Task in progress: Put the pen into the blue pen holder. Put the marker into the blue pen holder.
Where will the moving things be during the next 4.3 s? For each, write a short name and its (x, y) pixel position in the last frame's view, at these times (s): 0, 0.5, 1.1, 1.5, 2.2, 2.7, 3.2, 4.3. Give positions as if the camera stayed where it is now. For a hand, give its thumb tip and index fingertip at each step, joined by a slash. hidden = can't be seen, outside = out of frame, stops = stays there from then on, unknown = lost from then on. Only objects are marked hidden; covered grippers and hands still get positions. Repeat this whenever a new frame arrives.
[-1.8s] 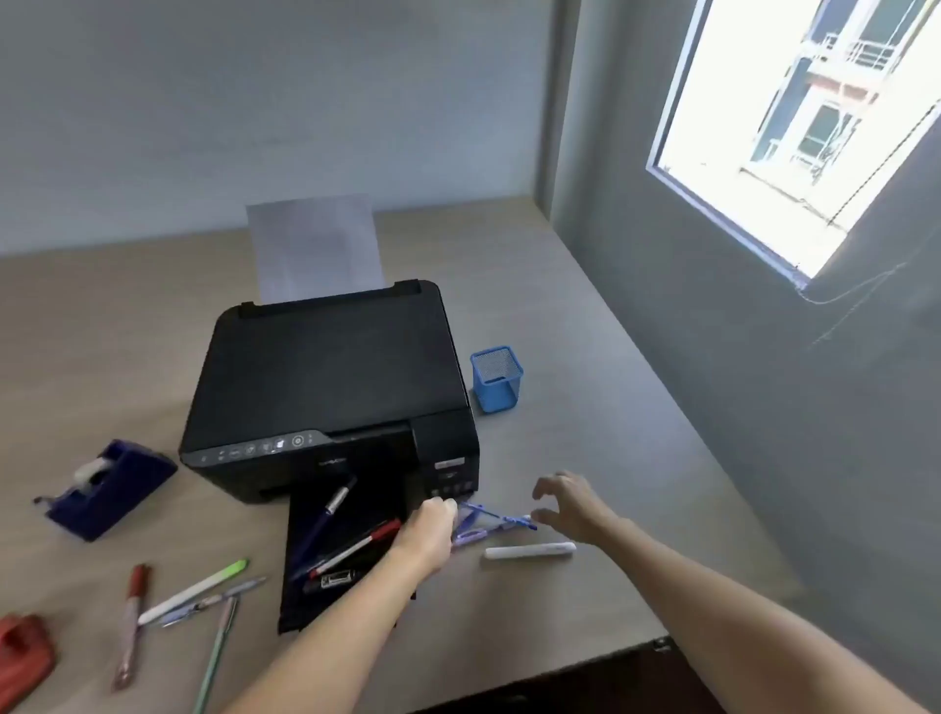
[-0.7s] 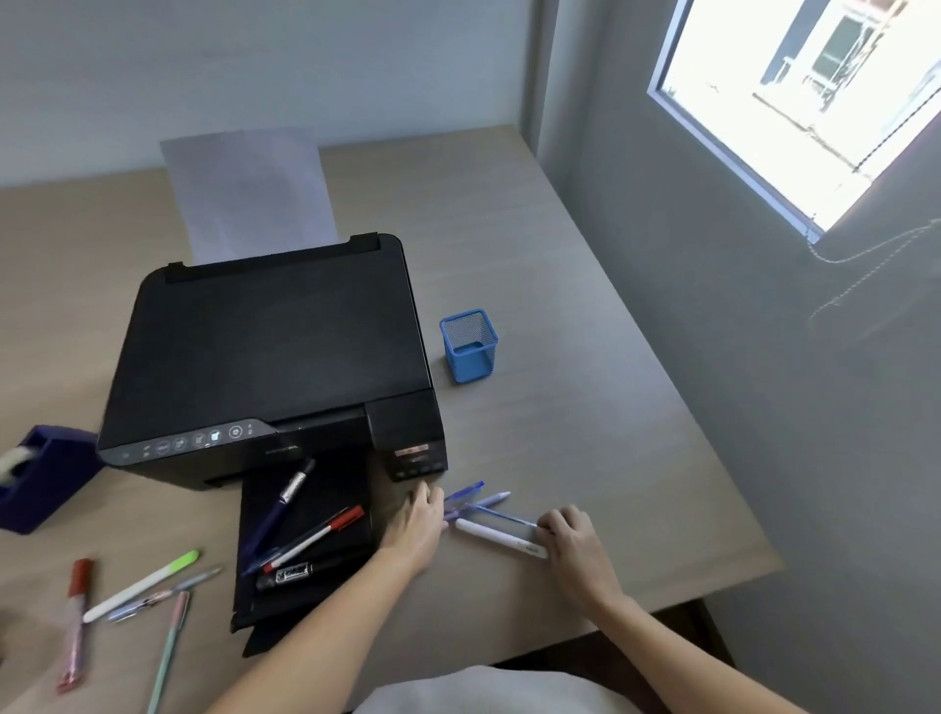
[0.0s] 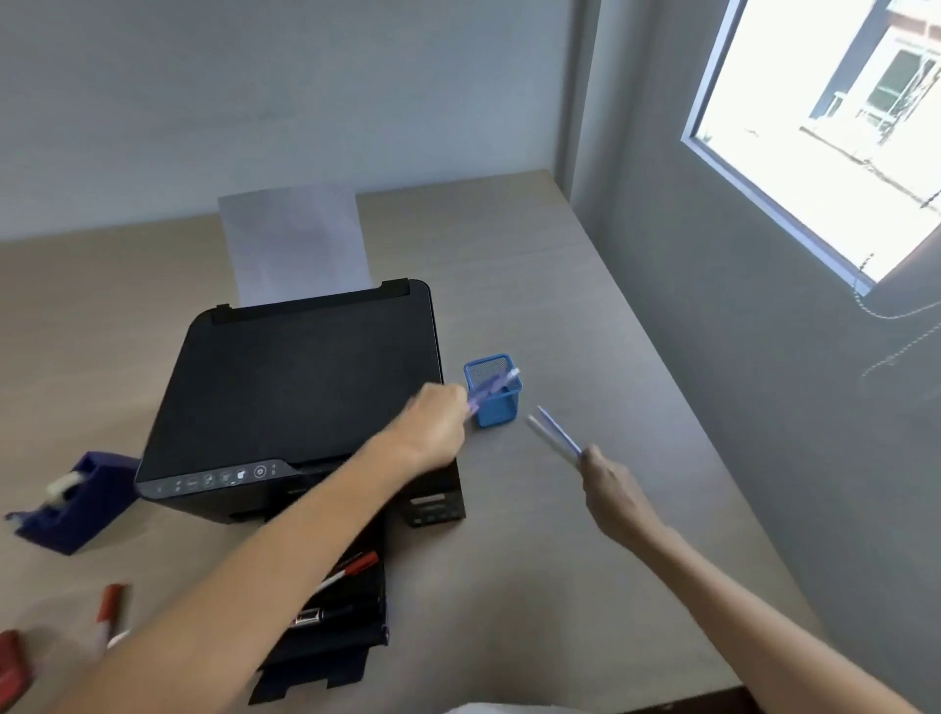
white highlighter pen: (554, 440) (533, 414) (511, 387) (511, 387) (511, 387) (511, 387) (511, 387) hidden
dark blue marker and pen: (295, 547) (295, 547) (295, 547) (295, 547) (290, 540) (321, 557) (291, 557) (478, 375)
red and black markers: (335, 592) (335, 592) (335, 592) (335, 592) (335, 592) (333, 611) (390, 593) (509, 363)
left hand: (467, 403)/(452, 415) (476, 376)/(475, 377) (432, 375)/(438, 361) (265, 569)/(273, 567) (267, 571)/(269, 553) (291, 572)/(296, 549) (263, 578)/(244, 582) (476, 369)/(473, 362)
right hand: (596, 474)/(591, 478) (525, 379)/(530, 380) (523, 399)/(525, 392) (401, 561)/(405, 566) (363, 567)/(366, 553) (355, 620)/(370, 592) (422, 594)/(435, 591) (541, 349)/(539, 345)

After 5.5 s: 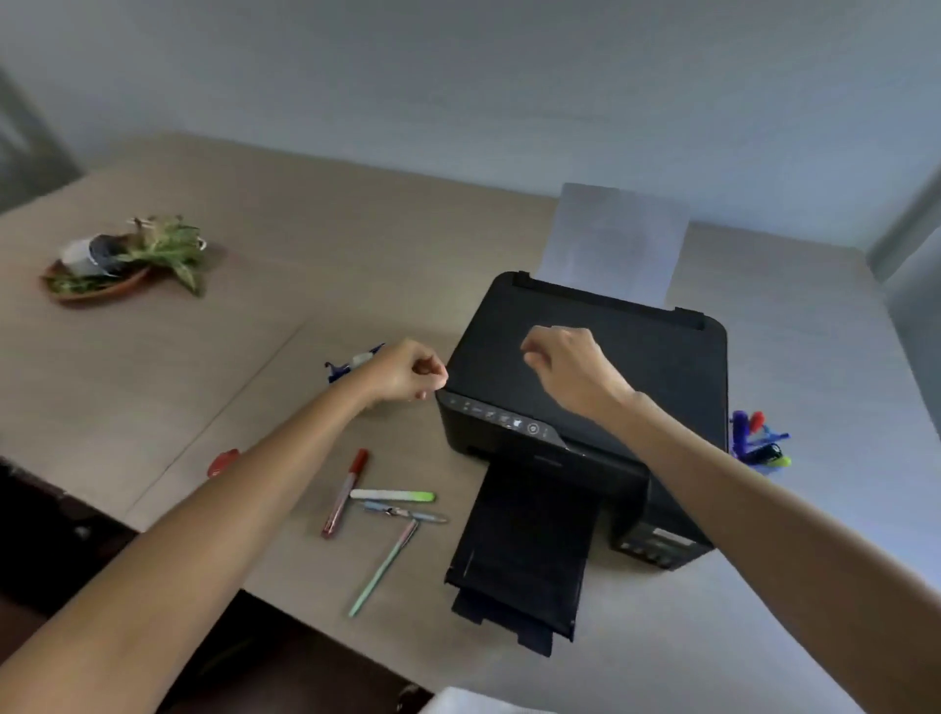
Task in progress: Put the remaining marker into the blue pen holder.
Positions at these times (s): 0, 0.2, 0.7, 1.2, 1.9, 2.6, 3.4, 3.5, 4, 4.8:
red marker and green-capped highlighter: (368, 495) (368, 495) (348, 473) (393, 479) (342, 427) (742, 364) (767, 411) (760, 414) (765, 434) (776, 418)
light blue and mint green pens: (394, 542) (394, 542) (394, 542) (369, 543) (385, 466) (915, 421) (894, 437) (897, 434) (894, 411) (894, 411)
blue mesh pen holder: (750, 455) (750, 455) (750, 455) (750, 455) (750, 455) (750, 455) (750, 455) (750, 455) (750, 455) (774, 455)
left hand: (441, 383)/(441, 388) (343, 453)/(343, 465) (324, 484)/(339, 464) (386, 501)/(385, 477) (348, 437)/(359, 439) (744, 377)/(759, 368) (766, 428)/(776, 426) (764, 435)/(771, 429) (771, 385)/(778, 416) (740, 399)/(774, 423)
right hand: (532, 350)/(526, 352) (430, 406)/(423, 412) (409, 505)/(405, 501) (415, 514)/(404, 506) (415, 488)/(417, 488) (876, 409)/(863, 427) (811, 444)/(837, 475) (811, 444)/(836, 473) (839, 432)/(820, 460) (841, 413)/(773, 426)

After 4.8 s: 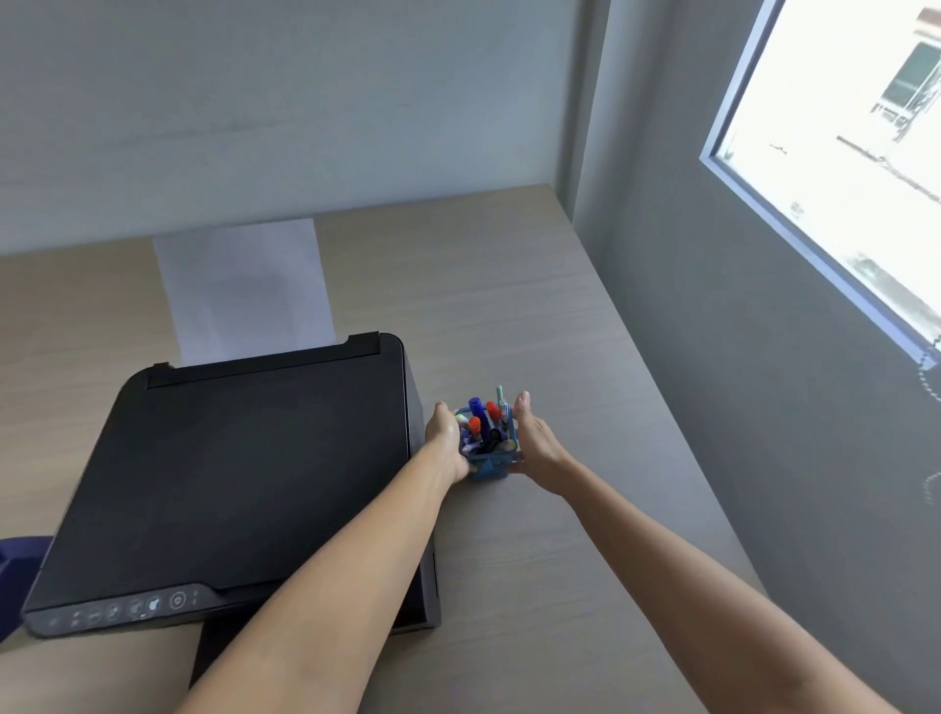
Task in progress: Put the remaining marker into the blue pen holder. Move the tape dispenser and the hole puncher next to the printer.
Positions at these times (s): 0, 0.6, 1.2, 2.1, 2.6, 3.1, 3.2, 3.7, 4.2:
blue tape dispenser: (19, 580) (19, 580) (19, 580) (20, 592) outside (352, 366) (458, 369) (589, 455) (558, 459)
red hole puncher: outside outside outside outside outside (291, 540) (383, 534) (517, 531) (498, 518)
left hand: (447, 407)/(480, 419) (431, 363)/(440, 380) outside outside outside (142, 665)/(188, 574) (294, 637)/(324, 556) (519, 562)/(513, 517) (500, 543)/(491, 495)
right hand: (523, 387)/(489, 415) (514, 347)/(513, 361) outside/(35, 471) outside outside (348, 396)/(385, 365) (461, 398)/(503, 370) (588, 464)/(623, 462) (547, 471)/(579, 466)

